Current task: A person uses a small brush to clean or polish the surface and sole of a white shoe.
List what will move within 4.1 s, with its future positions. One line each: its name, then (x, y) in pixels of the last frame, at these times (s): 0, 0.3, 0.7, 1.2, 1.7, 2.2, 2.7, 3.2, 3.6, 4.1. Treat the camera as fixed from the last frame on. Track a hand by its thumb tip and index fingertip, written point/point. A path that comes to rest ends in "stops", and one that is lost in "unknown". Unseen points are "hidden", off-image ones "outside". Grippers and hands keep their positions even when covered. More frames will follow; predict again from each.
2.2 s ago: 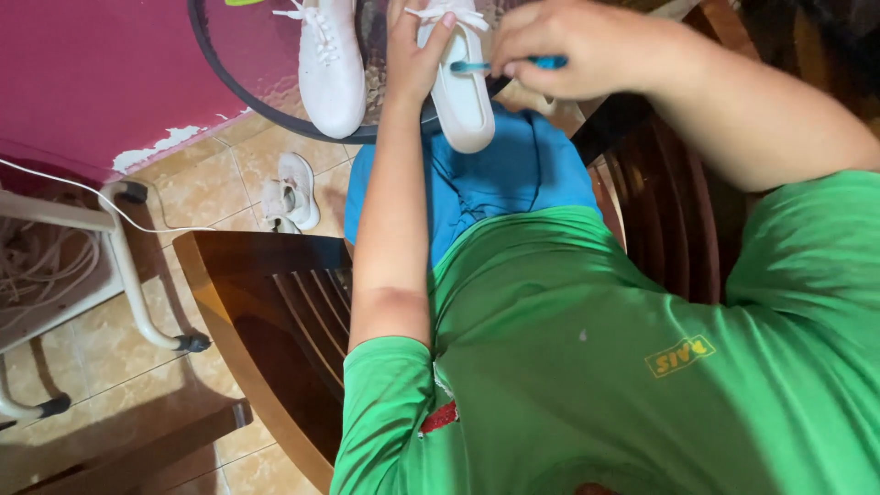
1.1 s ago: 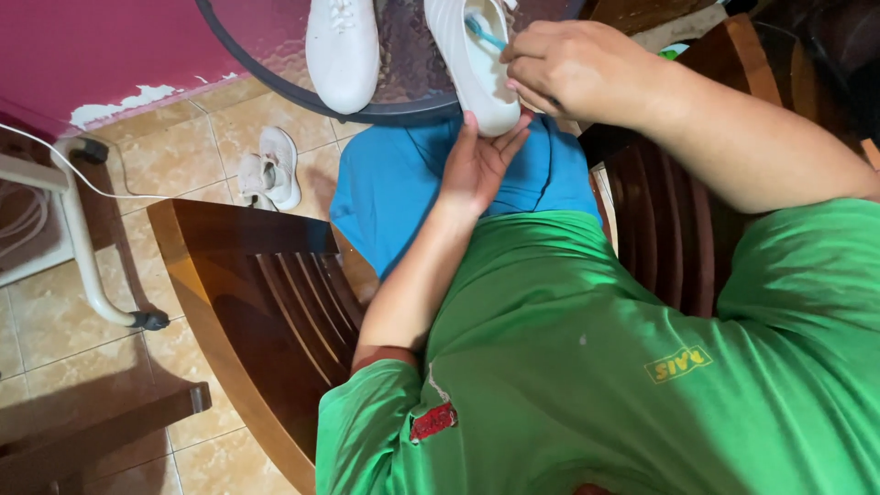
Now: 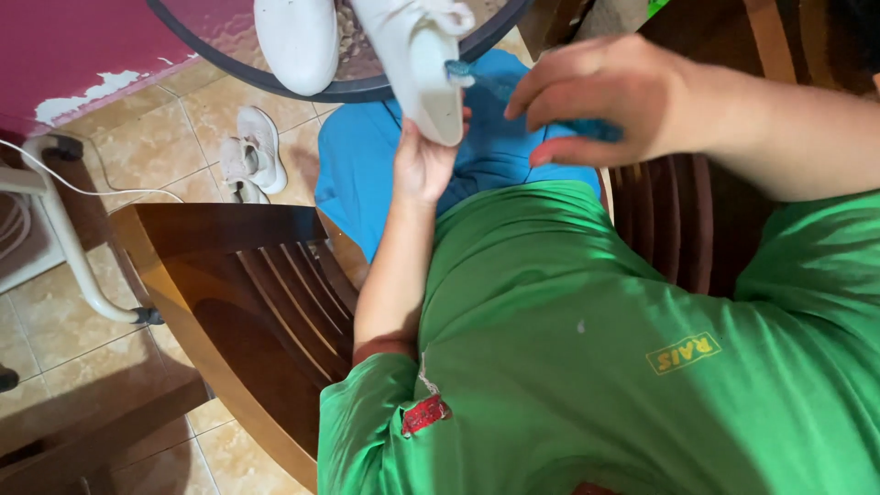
white studded lace-up shoe: (417, 58) (388, 63) (381, 92) (397, 87) (381, 81) (452, 122) (476, 135) (474, 134) (474, 128) (469, 124)
blue toothbrush: (520, 96) (476, 131) (444, 169) (463, 175) (462, 167) (472, 175) (485, 191) (496, 177) (506, 163) (527, 165)
left hand: (412, 120)/(430, 85) (395, 142)/(420, 102) (385, 159)/(425, 114) (392, 154)/(425, 110) (358, 153)/(425, 106) (386, 157)/(449, 132) (399, 161)/(461, 123) (410, 162)/(453, 123) (426, 159)/(454, 119) (405, 158)/(456, 127)
right hand: (535, 163)/(532, 132) (515, 178)/(502, 167) (486, 213)/(463, 193) (497, 205)/(478, 193) (498, 202)/(488, 191) (517, 201)/(510, 195) (517, 216)/(536, 203) (528, 192)/(527, 189) (530, 180)/(519, 179) (517, 177)/(509, 179)

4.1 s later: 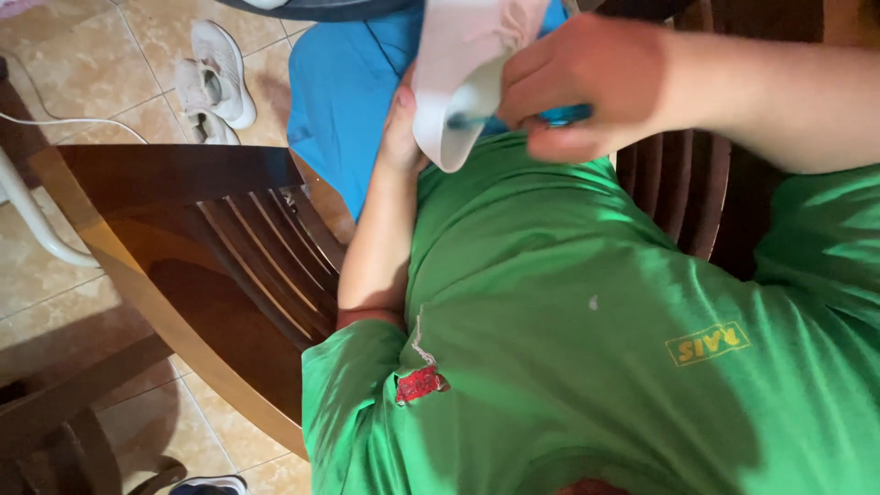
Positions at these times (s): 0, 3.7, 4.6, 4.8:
white studded lace-up shoe: (467, 58) hidden outside outside
blue toothbrush: (539, 117) outside outside outside
right hand: (526, 131)/(516, 133) outside outside outside

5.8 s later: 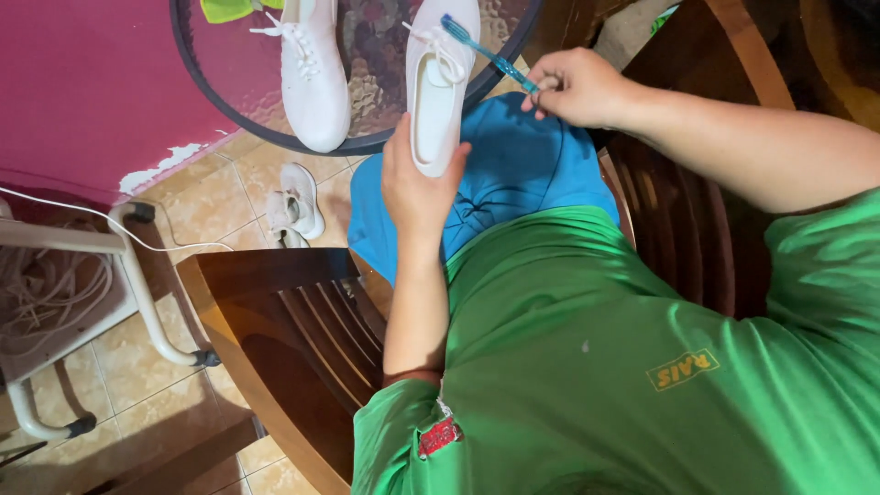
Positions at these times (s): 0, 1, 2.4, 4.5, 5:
white studded lace-up shoe: (440, 71) (437, 54) (417, 81) (453, 88) (465, 97)
blue toothbrush: (500, 63) (489, 86) (483, 132) hidden (528, 60)
left hand: (462, 149)/(403, 117) (393, 105)/(435, 70) (382, 128)/(431, 88) (425, 186)/(457, 130) (431, 193)/(459, 135)
right hand: (535, 93)/(524, 94) (515, 88)/(503, 82) (506, 122)/(510, 112) unknown

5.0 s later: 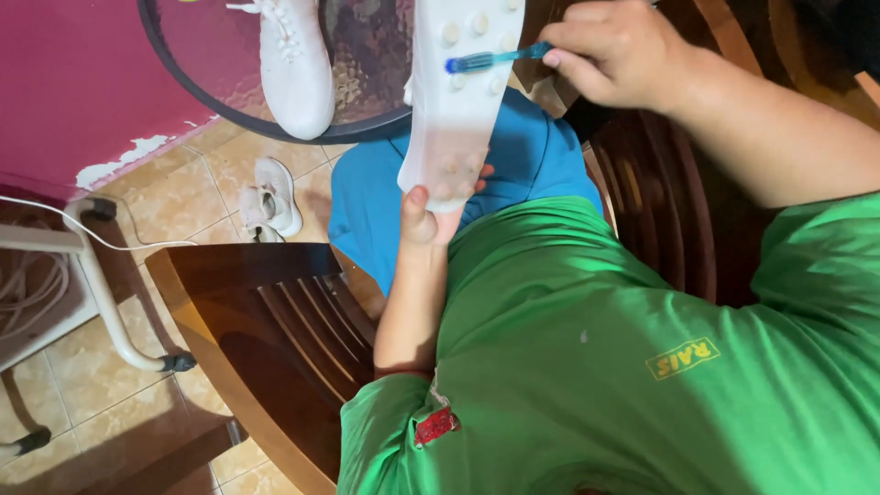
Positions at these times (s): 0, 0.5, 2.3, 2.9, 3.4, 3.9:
white studded lace-up shoe: (457, 91) (435, 89) (409, 87) (451, 96) (469, 102) (458, 97)
blue toothbrush: (523, 54) (536, 42) (538, 4) (510, 46) (526, 42) (537, 13)
left hand: (423, 189)/(449, 130) (409, 185)/(443, 131) (399, 197)/(428, 136) (420, 204)/(443, 141) (415, 204)/(446, 140) (426, 208)/(455, 162)
right hand: (547, 53)/(543, 51) (561, 49)/(553, 47) (565, 19)/(550, 12) (548, 44)/(531, 33) (567, 33)/(559, 23) (573, 24)/(569, 16)

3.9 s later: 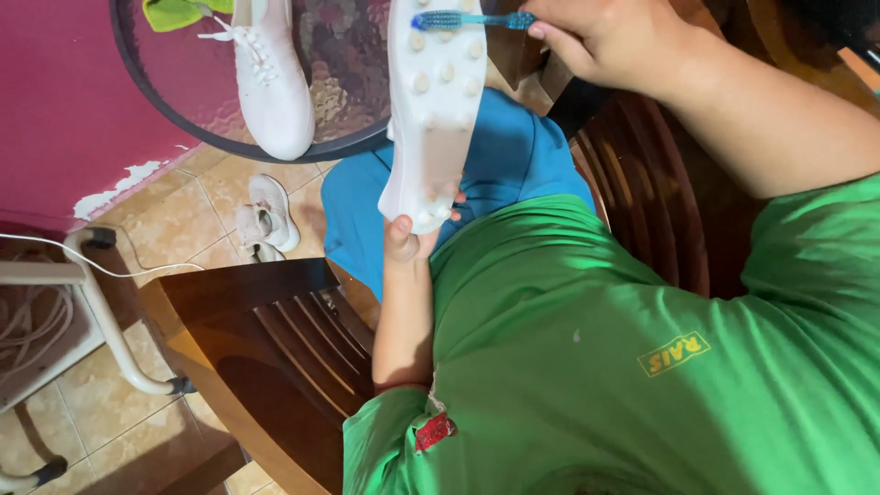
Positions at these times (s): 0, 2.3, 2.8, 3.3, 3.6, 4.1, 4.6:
white studded lace-up shoe: (432, 107) (415, 97) (478, 120) (438, 99) (432, 99) (412, 108) (385, 105)
blue toothbrush: (500, 21) (507, 11) (499, 17) (490, 22) (485, 26) (463, 61) (465, 71)
left hand: (409, 220)/(436, 171) (403, 211)/(413, 145) (425, 224)/(448, 159) (415, 219)/(430, 156) (430, 219)/(439, 153) (423, 215)/(427, 150) (401, 209)/(404, 148)

